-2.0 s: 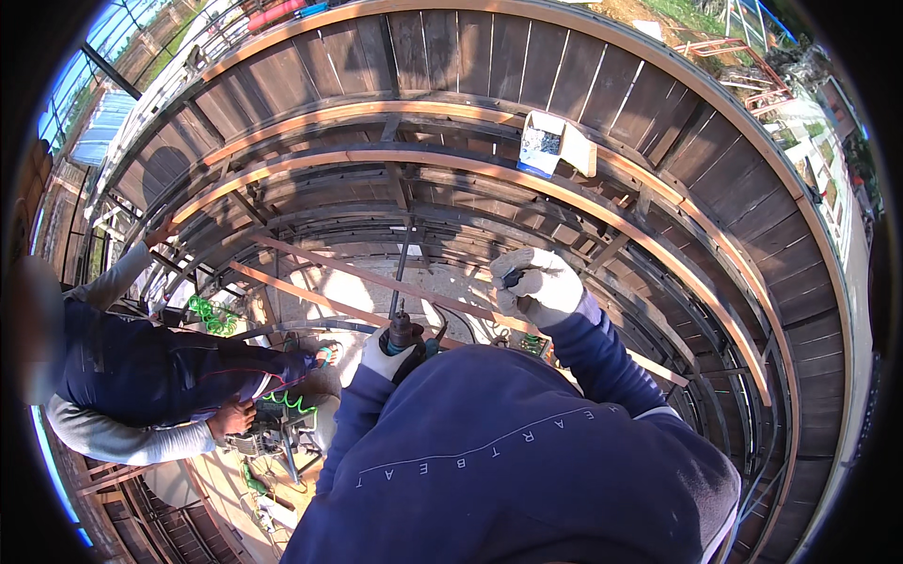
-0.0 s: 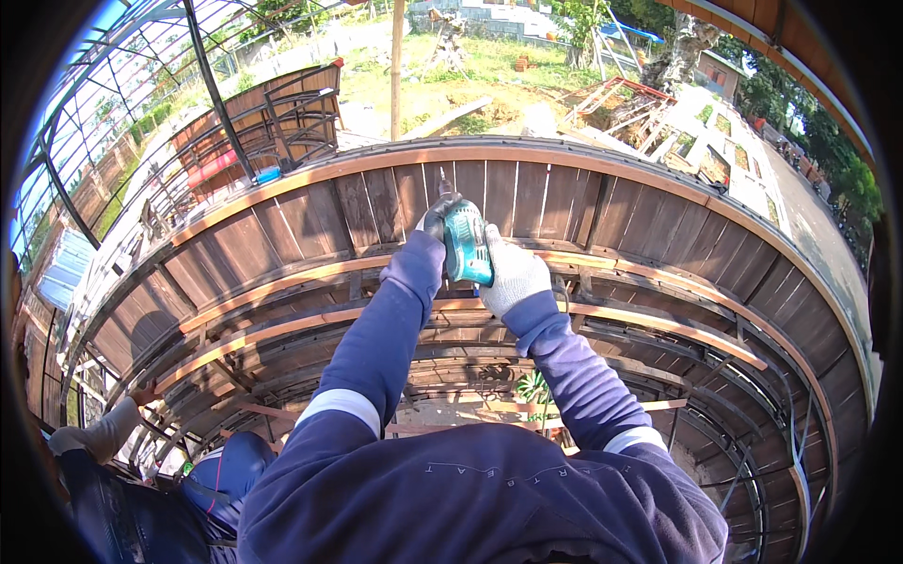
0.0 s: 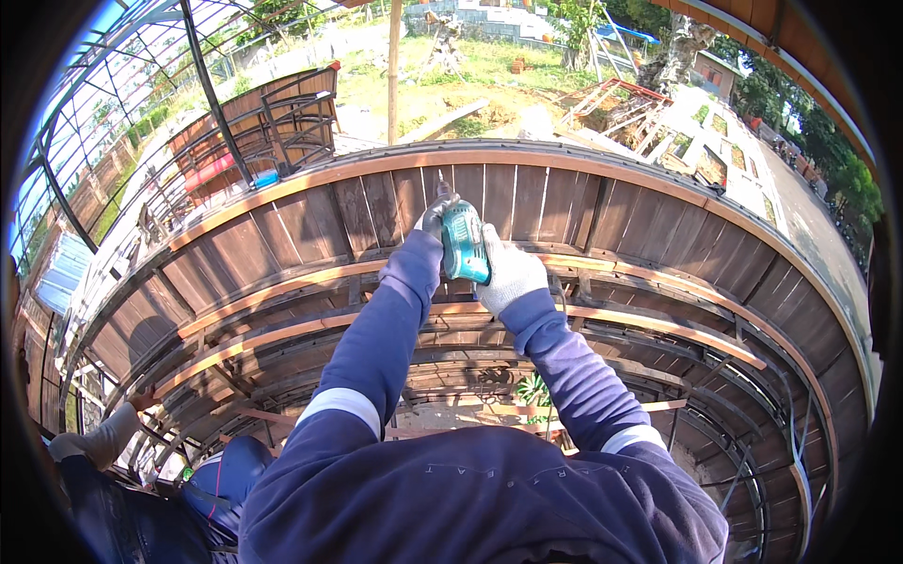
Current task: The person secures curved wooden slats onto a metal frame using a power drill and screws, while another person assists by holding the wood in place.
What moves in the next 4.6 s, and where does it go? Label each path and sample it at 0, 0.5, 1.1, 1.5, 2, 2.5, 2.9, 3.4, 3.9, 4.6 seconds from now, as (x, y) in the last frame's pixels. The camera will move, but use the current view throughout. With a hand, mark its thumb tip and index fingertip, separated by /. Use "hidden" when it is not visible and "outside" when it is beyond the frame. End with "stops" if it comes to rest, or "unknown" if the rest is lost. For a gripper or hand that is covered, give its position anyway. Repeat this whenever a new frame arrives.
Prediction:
teal power drill: (463, 240) (449, 221) (447, 221) (446, 218) (442, 216) (445, 214) (444, 215) (445, 213) (440, 257) hidden
small metal screw: (440, 175) (431, 164) (427, 160) (427, 158) (423, 157) (424, 158) (425, 157) (425, 158) (418, 154) hidden
left hand: (457, 197)/(468, 203) (444, 181)/(451, 186) (441, 188)/(450, 192) (438, 185)/(450, 186) (433, 187)/(446, 183) (440, 185)/(452, 182) (437, 185)/(449, 175) (436, 183)/(454, 181) (432, 215)/(441, 217) (442, 414)/(431, 404)
right hand: (485, 277)/(491, 230) (470, 257)/(478, 212) (461, 257)/(473, 210) (461, 252)/(471, 204) (459, 253)/(470, 204) (462, 246)/(474, 198) (463, 242)/(470, 195) (464, 242)/(473, 197) (468, 301)/(465, 248) (483, 269)/(481, 270)

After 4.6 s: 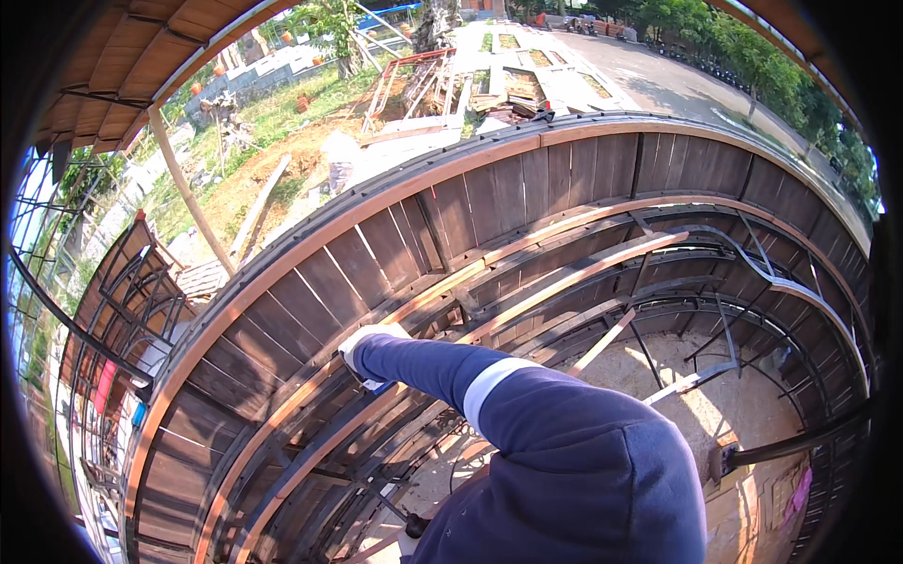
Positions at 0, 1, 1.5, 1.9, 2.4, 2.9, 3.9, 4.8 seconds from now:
teal power drill: hidden hidden (489, 467) (487, 495) (490, 515) (493, 515) (339, 548) (357, 485)
small metal screw: hidden hidden hidden (512, 475) (500, 490) (500, 493) (245, 516) (299, 442)
left hand: (433, 499)/(418, 493) (513, 440)/(505, 423) (503, 480)/(497, 467) (501, 504)/(490, 488) (509, 519)/(489, 505) (513, 515)/(491, 505) (298, 527)/(299, 520) (340, 467)/(349, 462)
right hand: (368, 362)/(369, 360) (550, 465)/(545, 459) (562, 454)/(552, 447) (524, 469)/(514, 470) (512, 477)/(500, 480) (504, 485)/(492, 490) (386, 551)/(342, 525) (386, 506)/(365, 472)

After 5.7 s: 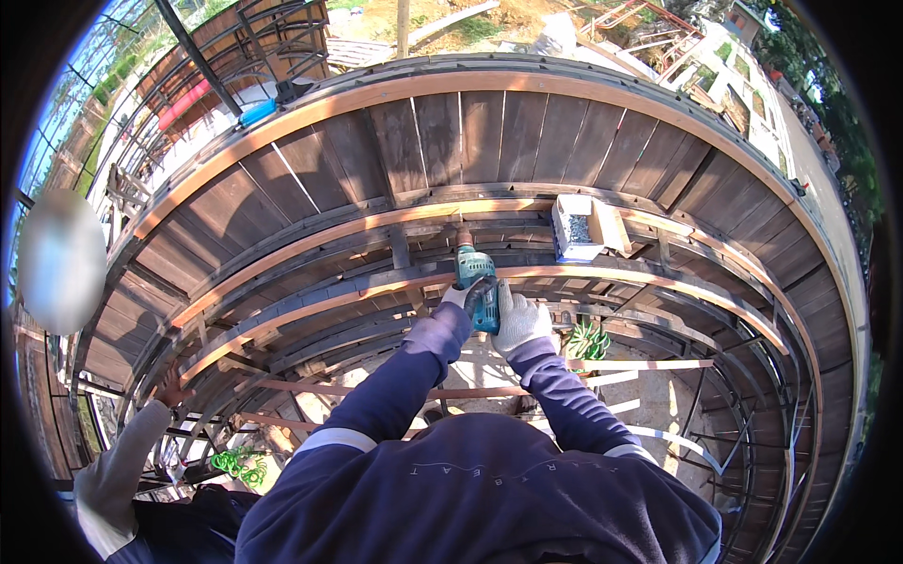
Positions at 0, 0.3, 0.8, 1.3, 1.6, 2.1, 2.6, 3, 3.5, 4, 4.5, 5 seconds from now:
teal power drill: (478, 285) (474, 289) (474, 281) (473, 282) (470, 277) (431, 397) (445, 433) (448, 433) (450, 419) (441, 416) (458, 403) (480, 418)
left hand: (486, 279)/(488, 282) (485, 287)/(487, 285) (477, 277)/(483, 277) (474, 275)/(481, 275) (474, 271)/(481, 272) (450, 415)/(437, 403) (471, 450)/(443, 436) (471, 452)/(444, 438) (468, 441)/(443, 421) (482, 408)/(458, 387) (494, 398)/(471, 376) (494, 441)/(467, 417)
right hand: (501, 326)/(507, 282) (498, 332)/(506, 286) (502, 318)/(507, 274) (502, 312)/(505, 271) (502, 319)/(506, 272) (580, 225)/(580, 220) (552, 210)/(551, 203) (574, 201)/(570, 200) (597, 254)/(583, 239) (557, 437)/(546, 439) (557, 433)/(541, 422) (552, 382)/(543, 369)

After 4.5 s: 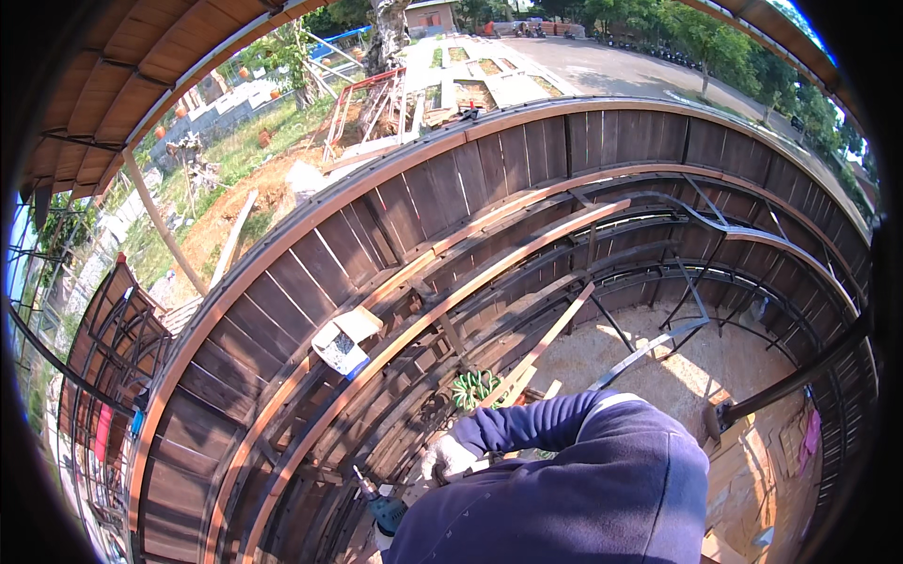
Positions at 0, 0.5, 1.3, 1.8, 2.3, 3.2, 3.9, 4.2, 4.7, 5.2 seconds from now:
teal power drill: (388, 515) (404, 514) (398, 542) (381, 562) (408, 563) outside (202, 539) (182, 507) stops
small metal screw: hidden (382, 461) (354, 508) (320, 536) outside outside (154, 509) (140, 480) (137, 471) (140, 472)
left hand: (405, 493)/(384, 491) (425, 521)/(400, 519) (420, 549)/(398, 548) (401, 563)/(390, 563) (417, 557)/(415, 553) outside (200, 541)/(203, 527) (178, 506)/(186, 493) (177, 497)/(184, 488) (183, 501)/(186, 490)
right hand: (443, 483)/(429, 485) (390, 457)/(377, 455) (361, 501)/(346, 508) (382, 543)/(355, 534) (458, 549)/(418, 546) outside (235, 559)/(219, 542) (212, 530)/(195, 508) (209, 522)/(192, 501) (214, 521)/(196, 504)

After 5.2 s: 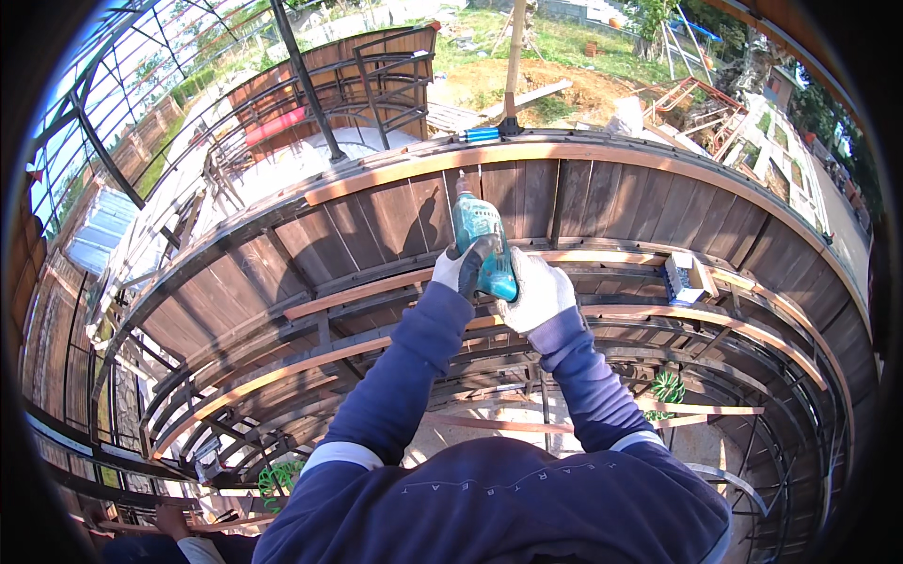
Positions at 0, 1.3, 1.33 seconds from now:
teal power drill: (483, 243) (507, 397) (505, 397)
small metal screw: (460, 171) (415, 319) (411, 323)
left hand: (487, 242)/(486, 237) (390, 313)/(398, 284) (388, 317)/(396, 288)
right hand: (505, 293)/(512, 262) (519, 468)/(522, 429) (517, 467)/(521, 428)

